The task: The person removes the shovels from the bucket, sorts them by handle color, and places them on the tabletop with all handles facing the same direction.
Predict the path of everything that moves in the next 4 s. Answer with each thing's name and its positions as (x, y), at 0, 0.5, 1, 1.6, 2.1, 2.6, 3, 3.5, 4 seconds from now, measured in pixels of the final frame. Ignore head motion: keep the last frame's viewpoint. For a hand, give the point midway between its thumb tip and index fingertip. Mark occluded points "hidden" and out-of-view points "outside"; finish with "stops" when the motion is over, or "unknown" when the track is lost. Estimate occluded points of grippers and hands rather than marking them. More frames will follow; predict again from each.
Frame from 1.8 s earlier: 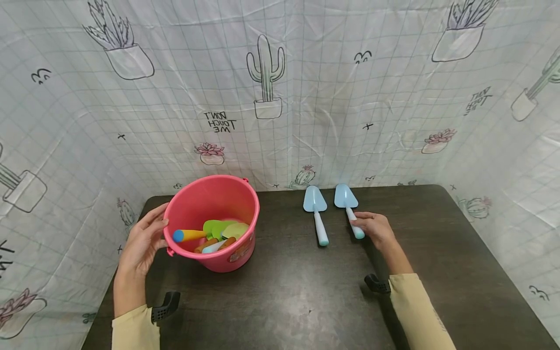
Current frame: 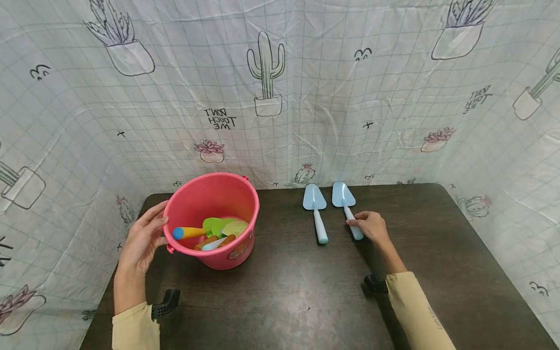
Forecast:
right hand: (360, 220) (365, 212) (365, 205) (353, 191) (341, 185) (320, 182) (301, 181) (266, 189) (238, 208)

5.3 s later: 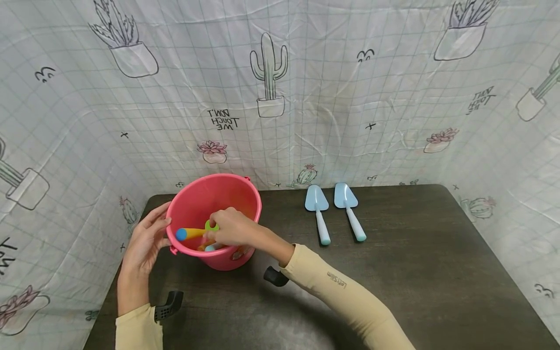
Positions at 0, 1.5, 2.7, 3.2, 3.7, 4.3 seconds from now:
right hand: (218, 234) (216, 245) (216, 252) (224, 249) (223, 256) (221, 249)

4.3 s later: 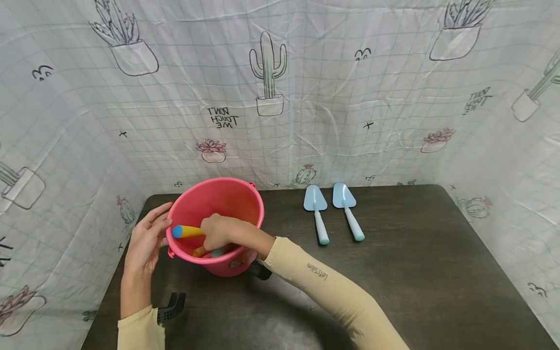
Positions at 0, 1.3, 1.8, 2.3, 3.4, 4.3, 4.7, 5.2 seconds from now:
light blue shovel with white handle: (218, 252) (228, 229) (229, 229) (227, 212) (220, 205) (231, 189) (236, 182) (245, 181)
right hand: (220, 248) (244, 222) (249, 224) (246, 200) (253, 192) (256, 196) (260, 190) (269, 186)

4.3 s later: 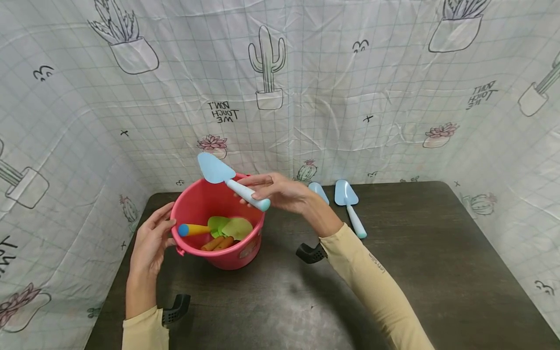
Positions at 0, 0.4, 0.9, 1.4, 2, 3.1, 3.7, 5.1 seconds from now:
light blue shovel with white handle: (230, 182) (235, 175) (244, 175) (254, 173) (269, 169) (300, 171) (317, 172) (352, 172)
right hand: (255, 189) (259, 184) (267, 179) (277, 178) (292, 174) (322, 178) (338, 180) (373, 181)

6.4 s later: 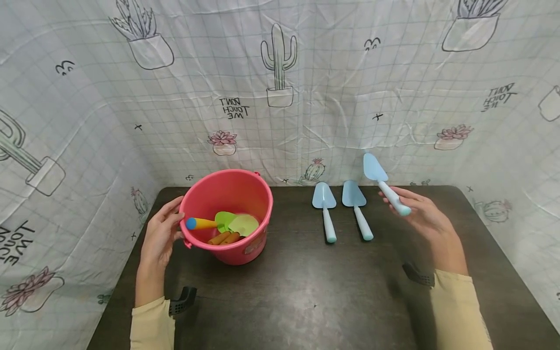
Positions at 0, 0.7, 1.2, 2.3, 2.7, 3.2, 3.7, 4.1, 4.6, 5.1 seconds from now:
light blue shovel with white handle: (384, 185) (392, 188) (395, 189) (395, 196) (395, 198) (397, 201) (396, 204) (395, 205) (393, 207) (391, 209)
right hand: (401, 194) (408, 196) (411, 199) (410, 205) (410, 206) (413, 209) (413, 212) (412, 214) (409, 215) (407, 215)

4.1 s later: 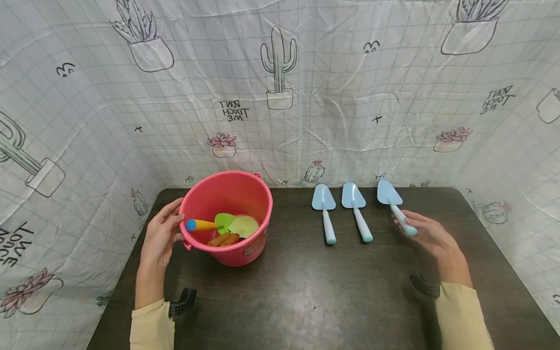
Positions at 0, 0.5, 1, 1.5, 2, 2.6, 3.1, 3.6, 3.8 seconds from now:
right hand: (411, 215) (409, 217) (406, 217) (403, 219) (408, 221) (410, 223) (420, 209) (419, 196) (413, 189)

